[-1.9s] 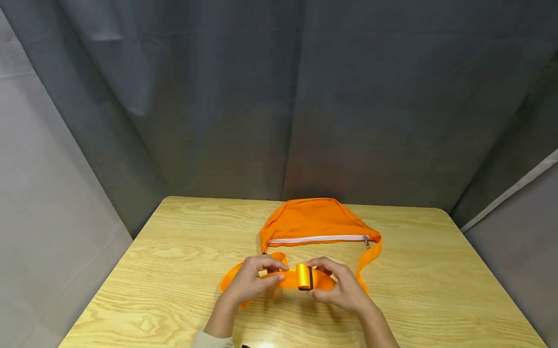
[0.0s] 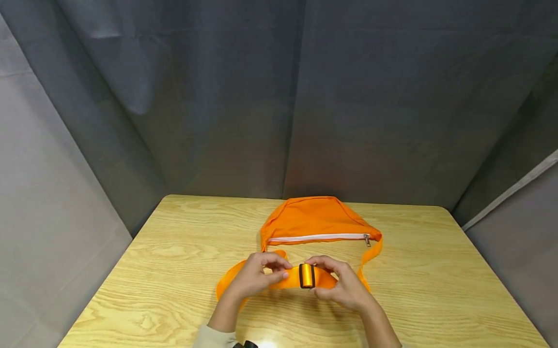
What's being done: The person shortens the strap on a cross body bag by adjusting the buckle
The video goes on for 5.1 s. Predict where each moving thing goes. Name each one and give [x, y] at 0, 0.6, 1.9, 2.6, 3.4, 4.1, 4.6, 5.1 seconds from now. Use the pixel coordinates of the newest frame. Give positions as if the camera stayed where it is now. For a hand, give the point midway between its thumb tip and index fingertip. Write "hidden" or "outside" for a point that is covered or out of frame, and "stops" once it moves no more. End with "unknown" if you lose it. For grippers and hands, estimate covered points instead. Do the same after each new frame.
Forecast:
left hand: [297, 269] [300, 269] [306, 273] stops

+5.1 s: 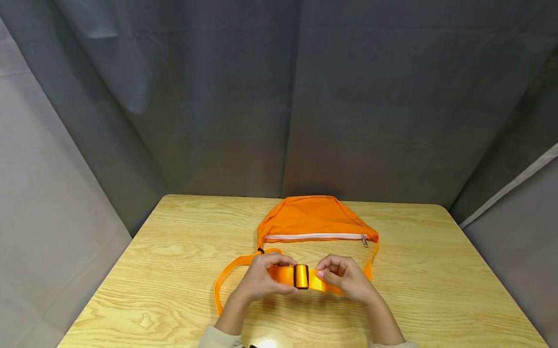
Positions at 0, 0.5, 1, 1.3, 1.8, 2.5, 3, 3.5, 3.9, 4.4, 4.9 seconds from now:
left hand: [304, 275] [302, 275] [305, 276] [304, 273] [302, 269] [286, 264] [279, 265] [274, 265] [293, 264] [282, 265] [298, 265]
right hand: [324, 270] [323, 272] [321, 273] [314, 271] [311, 270] [314, 269] [315, 270] [317, 269] [314, 270] [317, 269] [313, 271]

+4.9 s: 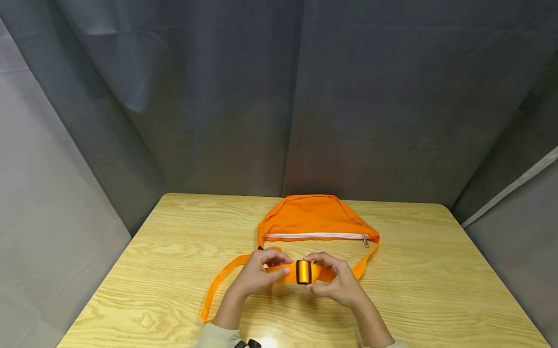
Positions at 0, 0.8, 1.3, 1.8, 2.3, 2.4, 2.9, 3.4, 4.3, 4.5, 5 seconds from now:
left hand: [298, 265] [300, 268] [305, 273] [307, 275] stops
right hand: [313, 271] [314, 270] [319, 270] [326, 271] [325, 271] [324, 270] [323, 270] [326, 271] [328, 271] [331, 270] [324, 267]

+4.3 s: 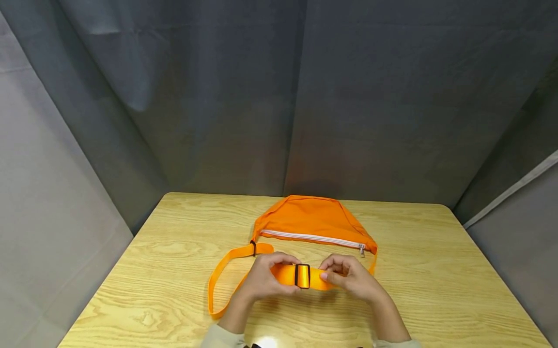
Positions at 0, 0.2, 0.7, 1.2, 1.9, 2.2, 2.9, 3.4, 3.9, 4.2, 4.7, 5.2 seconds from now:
left hand: [308, 274] [308, 274] [310, 273] [310, 271] [312, 273] [314, 273] [314, 271] [300, 270] [298, 266] [299, 263] [301, 266] [290, 266]

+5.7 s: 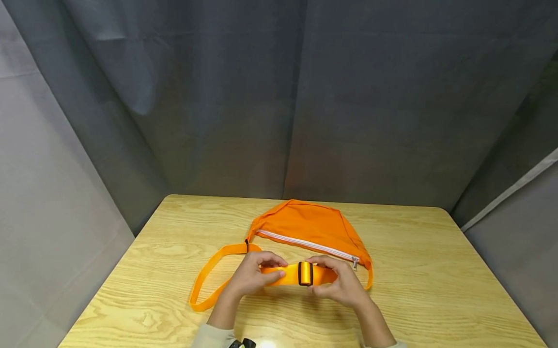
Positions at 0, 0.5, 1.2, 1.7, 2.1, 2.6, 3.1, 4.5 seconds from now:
left hand: [293, 267] [293, 266] [289, 268] [305, 273] [304, 274] [309, 277] stops
right hand: [316, 273] [315, 273] [317, 274] [311, 273] [323, 269] [327, 269] [324, 267] [328, 273]

